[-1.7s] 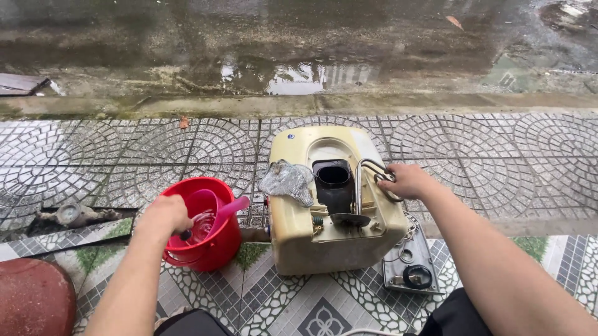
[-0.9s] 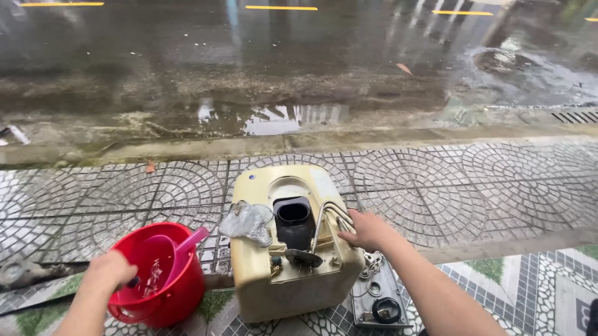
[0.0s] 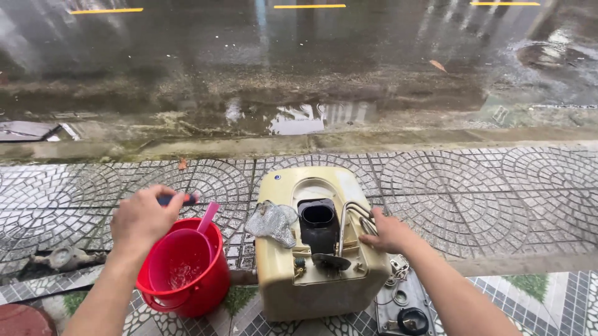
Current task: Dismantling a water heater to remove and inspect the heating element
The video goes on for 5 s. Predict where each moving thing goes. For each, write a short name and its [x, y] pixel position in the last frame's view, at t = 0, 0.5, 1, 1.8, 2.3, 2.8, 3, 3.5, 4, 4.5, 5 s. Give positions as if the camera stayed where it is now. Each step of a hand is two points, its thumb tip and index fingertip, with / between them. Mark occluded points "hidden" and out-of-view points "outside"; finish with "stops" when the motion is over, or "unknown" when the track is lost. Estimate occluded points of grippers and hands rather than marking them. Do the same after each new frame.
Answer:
metal heating element: [344, 231] [345, 239] [349, 245] [344, 236] stops
screwdriver with orange and blue handle: [183, 199] [225, 216] [308, 257] [279, 258] [281, 260] [281, 258] [283, 259] [284, 256] [285, 254] [285, 256] [290, 262]
left hand: [182, 198]/[176, 200] [230, 220]/[232, 203] [297, 261]/[299, 259] [296, 255]/[322, 249] [296, 252]/[319, 246] [296, 252]/[322, 248] [298, 254]/[325, 254] [300, 251]/[325, 250] [299, 251]/[324, 245] [299, 252]/[326, 246] [307, 261]/[331, 259]
right hand: [360, 238]/[372, 221] [358, 251]/[373, 228] [365, 241]/[370, 221] [361, 229]/[371, 217] stops

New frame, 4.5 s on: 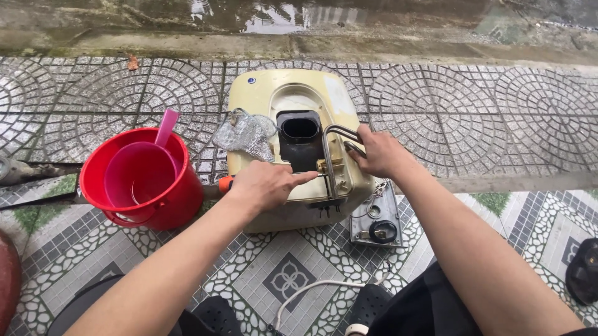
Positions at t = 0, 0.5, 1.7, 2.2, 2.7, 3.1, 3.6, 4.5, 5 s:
metal heating element: [332, 162] [331, 162] [329, 162] [329, 161] [329, 160] [329, 161] [329, 162] [309, 164] [317, 152]
screwdriver with orange and blue handle: [267, 180] [273, 186] [263, 174] [271, 176] [274, 183] [274, 183] [275, 180] [260, 180] [247, 176]
left hand: [284, 176]/[312, 172] [291, 185]/[317, 185] [280, 169]/[305, 164] [287, 173]/[315, 167] [294, 179]/[320, 177] [296, 176]/[321, 173] [295, 175]/[320, 168] [284, 174]/[305, 170] [271, 173]/[296, 161]
right hand: [350, 154]/[363, 145] [352, 154]/[364, 144] [351, 152]/[362, 143] [350, 154]/[362, 142] [350, 153]/[362, 142] [350, 153]/[361, 141] [350, 154]/[362, 143] [336, 154]/[335, 138] [338, 147]/[351, 139]

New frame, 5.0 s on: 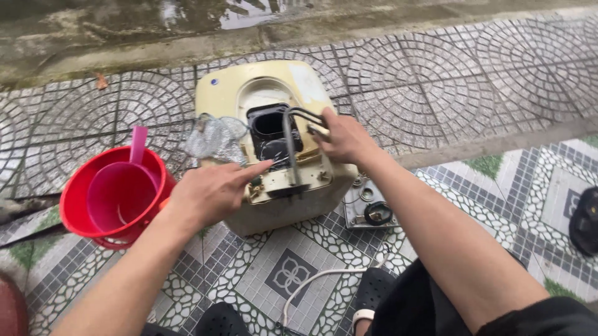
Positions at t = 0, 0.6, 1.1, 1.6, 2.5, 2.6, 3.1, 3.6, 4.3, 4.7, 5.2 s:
metal heating element: [293, 147] [312, 155] [311, 154] [311, 157] [311, 155] [309, 160] [307, 160] [307, 160] [307, 152] stops
screwdriver with orange and blue handle: [220, 183] [242, 195] [249, 197] [230, 180] [278, 178] [287, 186] [249, 154] [275, 162] [286, 154] [290, 149] [293, 157]
silver mesh scrubbing cloth: [216, 138] [216, 138] [216, 138] [216, 138] [249, 169] [258, 179] [271, 162] [280, 186] [297, 179] [302, 178] [305, 165]
left hand: [243, 176]/[269, 160] [264, 190]/[289, 185] [268, 191]/[293, 178] [247, 172]/[270, 160] [283, 185]/[276, 176] [296, 195]/[289, 187] [272, 144]/[262, 132] [295, 179]/[284, 172] [303, 164]/[292, 166] [307, 157]/[295, 158] [308, 163]/[292, 165]
right hand: [313, 138]/[326, 128] [327, 144]/[340, 134] [328, 144]/[339, 132] [330, 145]/[340, 133] [330, 152]/[341, 139] [330, 152]/[339, 140] [331, 154]/[342, 144] [331, 152]/[343, 142] [329, 149]/[341, 138] stops

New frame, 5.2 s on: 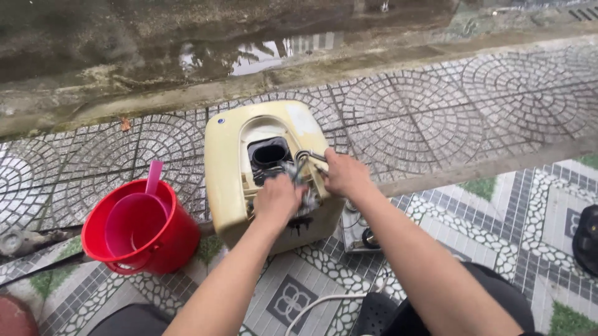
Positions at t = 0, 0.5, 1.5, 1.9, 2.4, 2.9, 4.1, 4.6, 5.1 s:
screwdriver with orange and blue handle: [288, 185] [283, 188] [280, 198] [291, 201] [281, 200] [262, 168] [227, 219] [241, 215] [224, 176]
silver mesh scrubbing cloth: [301, 191] [303, 194] [306, 193] [303, 211] [302, 210] [288, 182] [278, 175] [278, 175] [266, 150]
left hand: [302, 189]/[287, 193] [306, 188]/[290, 190] [304, 183]/[298, 181] [310, 213]/[302, 197] [307, 211]/[289, 206] [282, 167]/[268, 169] [249, 210]/[258, 201] [256, 206]/[278, 210] [235, 170]/[250, 156]

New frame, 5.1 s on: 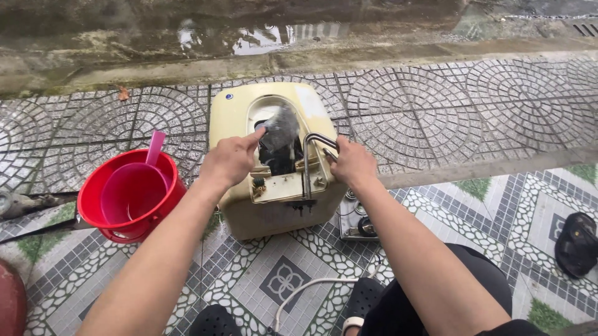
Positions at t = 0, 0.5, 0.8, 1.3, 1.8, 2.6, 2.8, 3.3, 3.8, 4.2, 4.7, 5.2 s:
metal heating element: [309, 166] [310, 166] [307, 165] [307, 167] [310, 187] [313, 181] [312, 182] [312, 167] stops
screwdriver with orange and blue handle: [238, 149] [250, 184] [249, 186] [245, 190] [244, 208] [253, 202] [255, 198] [262, 193] [256, 195] [256, 192] [258, 193] [264, 196]
left hand: [250, 144]/[265, 132] [271, 180]/[288, 177] [272, 182]/[291, 180] [268, 188]/[287, 187] [258, 200]/[282, 189] [271, 198]/[294, 197] [275, 196]/[300, 194] [279, 187]/[306, 184] [275, 194]/[303, 200] [274, 192]/[303, 199] [277, 196]/[303, 200] [292, 194]/[307, 201]
right hand: [328, 159]/[340, 153] [328, 158]/[341, 153] [328, 158]/[340, 153] [327, 161]/[338, 155] [308, 167]/[331, 143] [279, 133]/[302, 153] [272, 147]/[292, 153] [296, 149]/[307, 127] [294, 151]/[311, 140] stops

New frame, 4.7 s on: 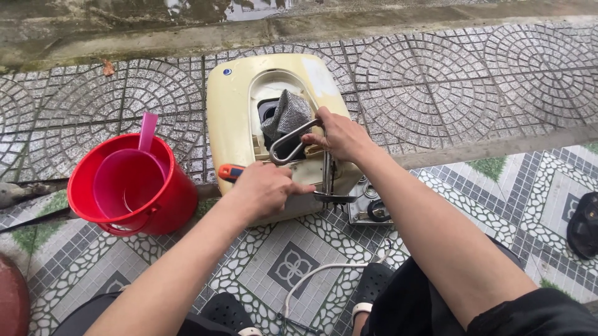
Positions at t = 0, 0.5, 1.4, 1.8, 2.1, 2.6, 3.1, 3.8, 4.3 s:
metal heating element: [320, 155] [320, 156] [320, 163] [329, 103] [311, 157] [299, 171] [300, 150] [284, 155] [282, 153]
screwdriver with orange and blue handle: [262, 181] [268, 184] [213, 151] [179, 91] [233, 183] [257, 178] [232, 137] [225, 171] [211, 184]
left hand: [282, 185]/[311, 189] [299, 182]/[314, 189] [238, 151]/[274, 147] [180, 109]/[195, 59] [271, 142]/[259, 143] [286, 173]/[280, 157] [249, 139]/[240, 127] [231, 163]/[248, 138] [238, 151]/[238, 169]
right hand: [301, 136]/[319, 122] [302, 135]/[319, 123] [303, 142]/[317, 133] [359, 111]/[361, 100] [310, 166]/[327, 163] [305, 181]/[344, 137] [304, 185]/[315, 171] [297, 174]/[309, 174] [291, 172]/[306, 173]

